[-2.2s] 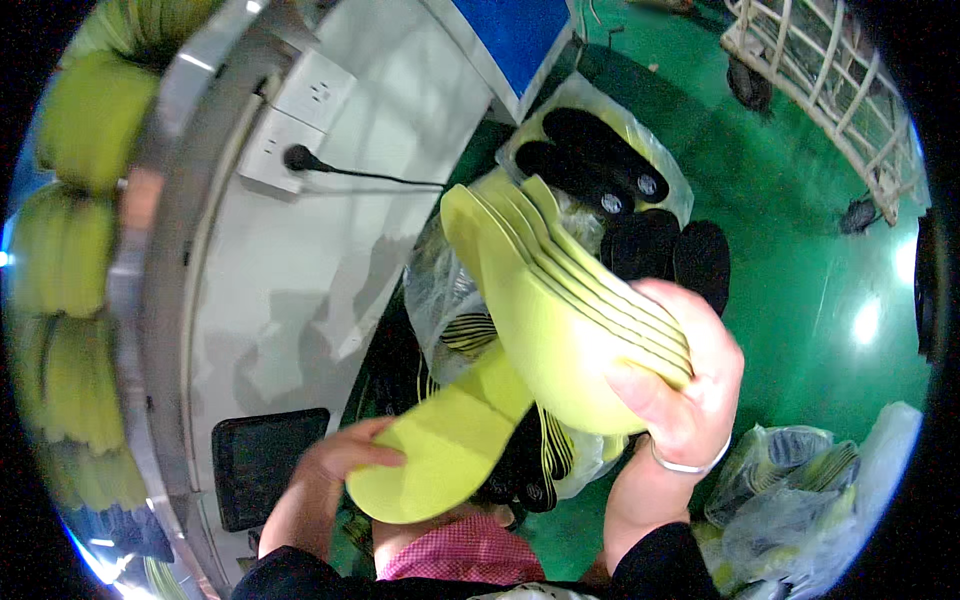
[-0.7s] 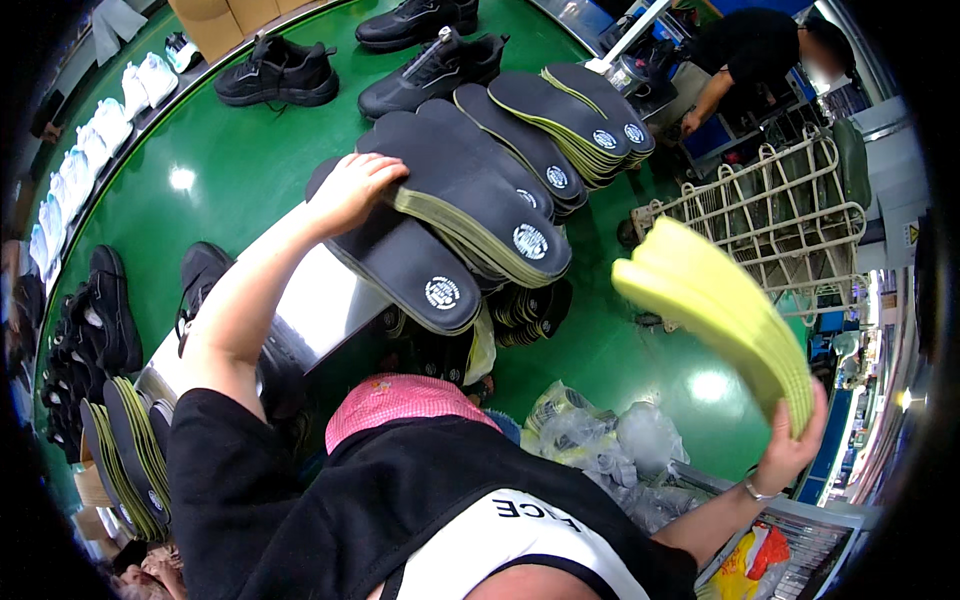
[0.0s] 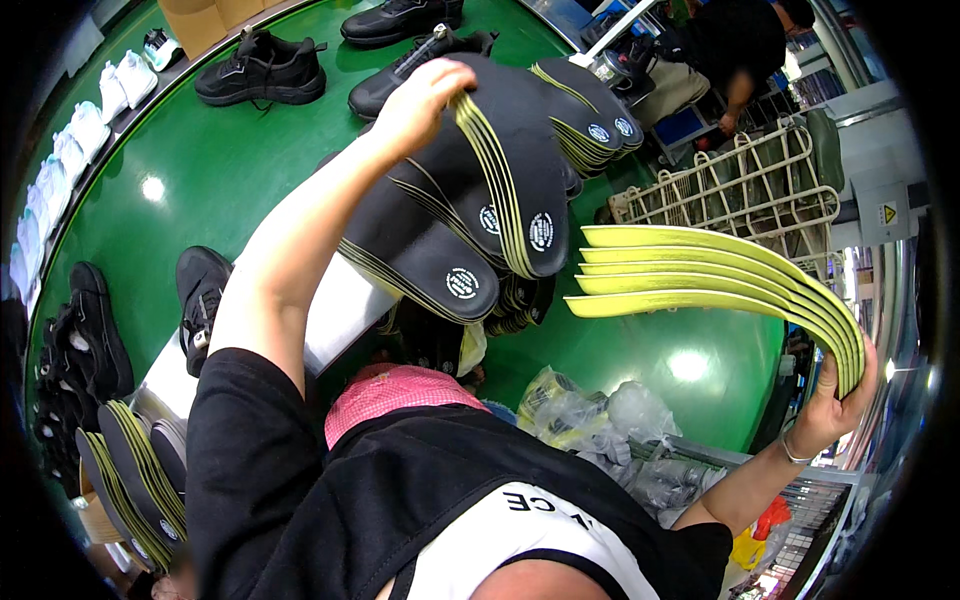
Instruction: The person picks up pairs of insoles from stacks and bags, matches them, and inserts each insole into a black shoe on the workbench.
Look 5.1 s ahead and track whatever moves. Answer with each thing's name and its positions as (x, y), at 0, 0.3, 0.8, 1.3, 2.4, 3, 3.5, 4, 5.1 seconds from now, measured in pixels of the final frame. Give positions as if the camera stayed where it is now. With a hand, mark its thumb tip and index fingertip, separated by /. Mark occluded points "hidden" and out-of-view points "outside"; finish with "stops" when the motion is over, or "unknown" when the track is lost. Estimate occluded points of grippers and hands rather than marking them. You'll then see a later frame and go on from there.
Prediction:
stack of black and yellow insoles: (727, 285) (742, 263) (663, 262) (354, 148) (444, 236) (434, 215) (398, 195) stops
stack of black and yellow insoles: (507, 162) (484, 162) (501, 233) stops
black shoe: (204, 304) (204, 304) (204, 304) (204, 304) (204, 304) (204, 304) (204, 304) (196, 339) (179, 341)
black shoe: (261, 72) (261, 72) (261, 72) (261, 72) (261, 72) (261, 72) (261, 72) (261, 72) (228, 265)
left hand: (444, 97)/(469, 82) (474, 88)/(484, 58) (524, 124)/(547, 122) (345, 146)/(389, 144) (408, 239)/(355, 248) (406, 268)/(351, 245) (244, 383)/(194, 380) (211, 384)/(182, 367) (181, 335)/(153, 313)
right hand: (835, 357)/(866, 337) (834, 367)/(861, 351) (819, 247)/(844, 193) (530, 29)/outside (431, 132)/(454, 130) (456, 110)/(461, 94) (471, 234)/(457, 198) (299, 107)/(299, 80) (280, 322)/(286, 301)

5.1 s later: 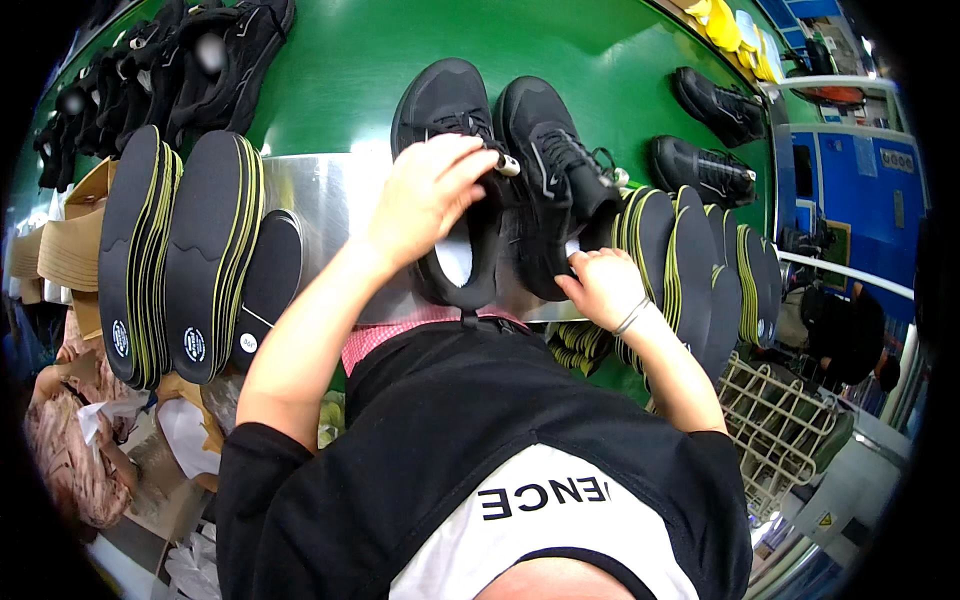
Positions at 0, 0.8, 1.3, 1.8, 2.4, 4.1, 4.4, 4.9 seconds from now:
black and yellow insole: hidden hidden hidden hidden hidden (689, 279) (690, 283) (572, 231)
left hand: (471, 192)/(478, 146) (470, 120)/(467, 122) (475, 127)/(461, 113) (286, 360)/(236, 368) (303, 316)/(257, 326) (431, 238)/(398, 200) (419, 239)/(397, 203) (481, 199)/(495, 157)
right hand: (565, 275)/(584, 265) (495, 146)/(491, 149) (498, 146)/(493, 145) (342, 232)/(328, 187) (303, 220)/(315, 179) (665, 294)/(694, 297) (679, 281)/(706, 283) (628, 321)/(643, 313)

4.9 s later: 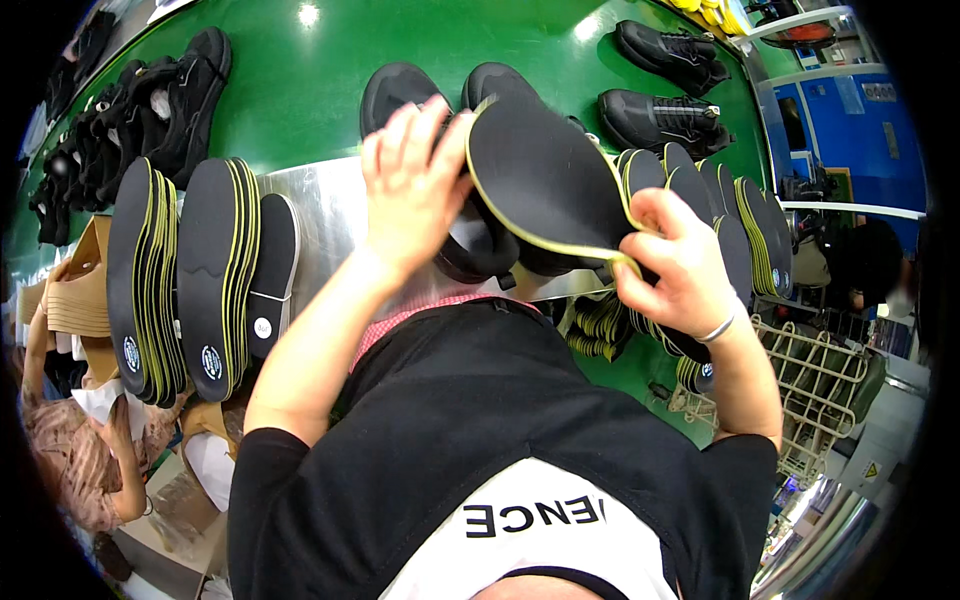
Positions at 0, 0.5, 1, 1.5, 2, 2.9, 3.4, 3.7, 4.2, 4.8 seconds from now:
black shoe: (438, 180) (435, 176) (438, 180) (438, 185) (439, 184) (443, 187) (433, 178) (434, 182) (404, 183) (400, 173)
black and yellow insole: (552, 183) (490, 223) (505, 225) (477, 218) (472, 209) (473, 228) (479, 254) (471, 257) (421, 217) (443, 222)
left hand: (462, 173)/(466, 128) (439, 127)/(436, 125) (434, 129)/(432, 129) (436, 137)/(433, 135) (440, 137)/(435, 135) (440, 139)/(435, 135) (455, 163)/(443, 150) (453, 195)/(447, 160) (363, 168)/(380, 142) (429, 140)/(421, 97)
right hand: (628, 263)/(642, 253) (485, 223)/(497, 217) (528, 279)/(544, 257) (486, 241)/(492, 237) (478, 244)/(479, 236) (508, 302)/(510, 271) (443, 224)/(441, 213) (423, 211)/(415, 192) (594, 217)/(584, 188) (727, 292)/(757, 288)

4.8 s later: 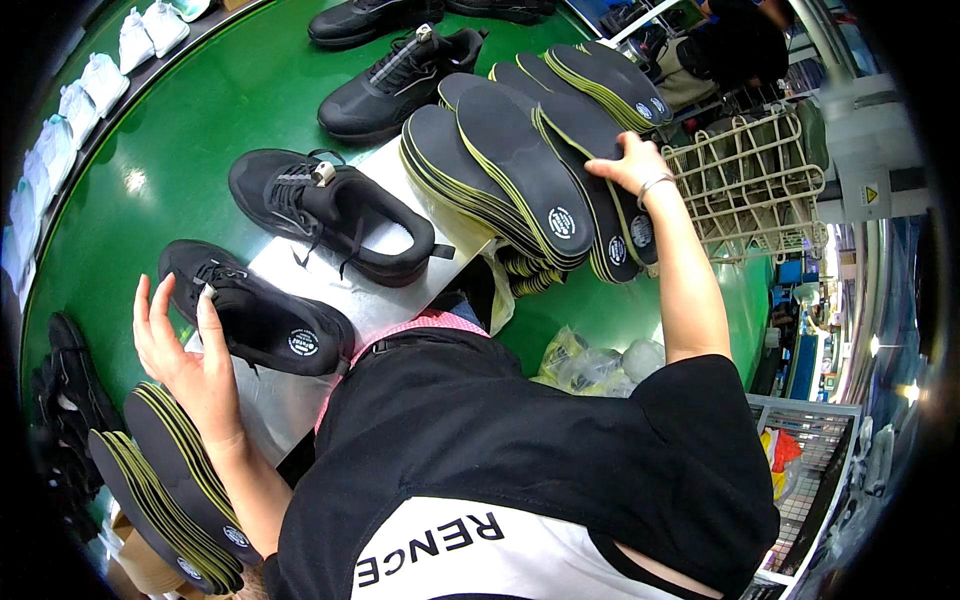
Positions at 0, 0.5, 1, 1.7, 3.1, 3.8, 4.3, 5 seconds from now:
black shoe: (333, 213) (333, 213) (333, 213) (333, 213) (318, 223) (336, 238) (342, 238) (334, 242)
black and yellow insole: (600, 157) (364, 237) (355, 260) (358, 270) (426, 244) (378, 237) (398, 244) (379, 225)
left hand: (201, 301)/(173, 277) (322, 258)/(323, 195) (308, 263)/(311, 216) (373, 238)/(335, 213) (305, 180)/(306, 189) (331, 210)/(337, 198) (331, 213)/(338, 198) (330, 219)/(339, 198)
right hand: (592, 167)/(624, 139) (466, 294)/(469, 216) (453, 313)/(453, 237) (433, 305)/(439, 262) (410, 256)/(433, 248) (400, 255)/(401, 234) (451, 265)/(466, 253) (411, 254)/(409, 243)

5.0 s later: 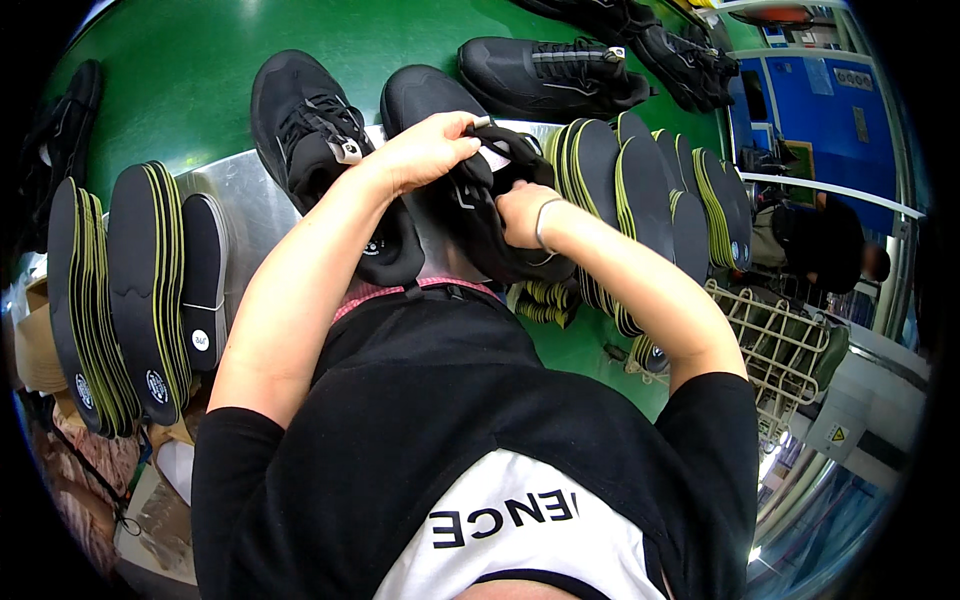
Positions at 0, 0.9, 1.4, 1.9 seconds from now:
black shoe: (322, 157) (322, 157) (322, 151) (245, 94)
black shoe: (468, 172) (480, 175) (439, 154) (353, 105)
black and yellow insole: (510, 187) (505, 211) (466, 197) (350, 139)
left hand: (477, 149)/(493, 137) (479, 142)/(487, 135) (405, 204)/(386, 171) (289, 104)/(275, 87)
right hand: (509, 229)/(509, 218) (537, 284)/(529, 270) (492, 274)/(485, 261) (470, 151)/(460, 109)

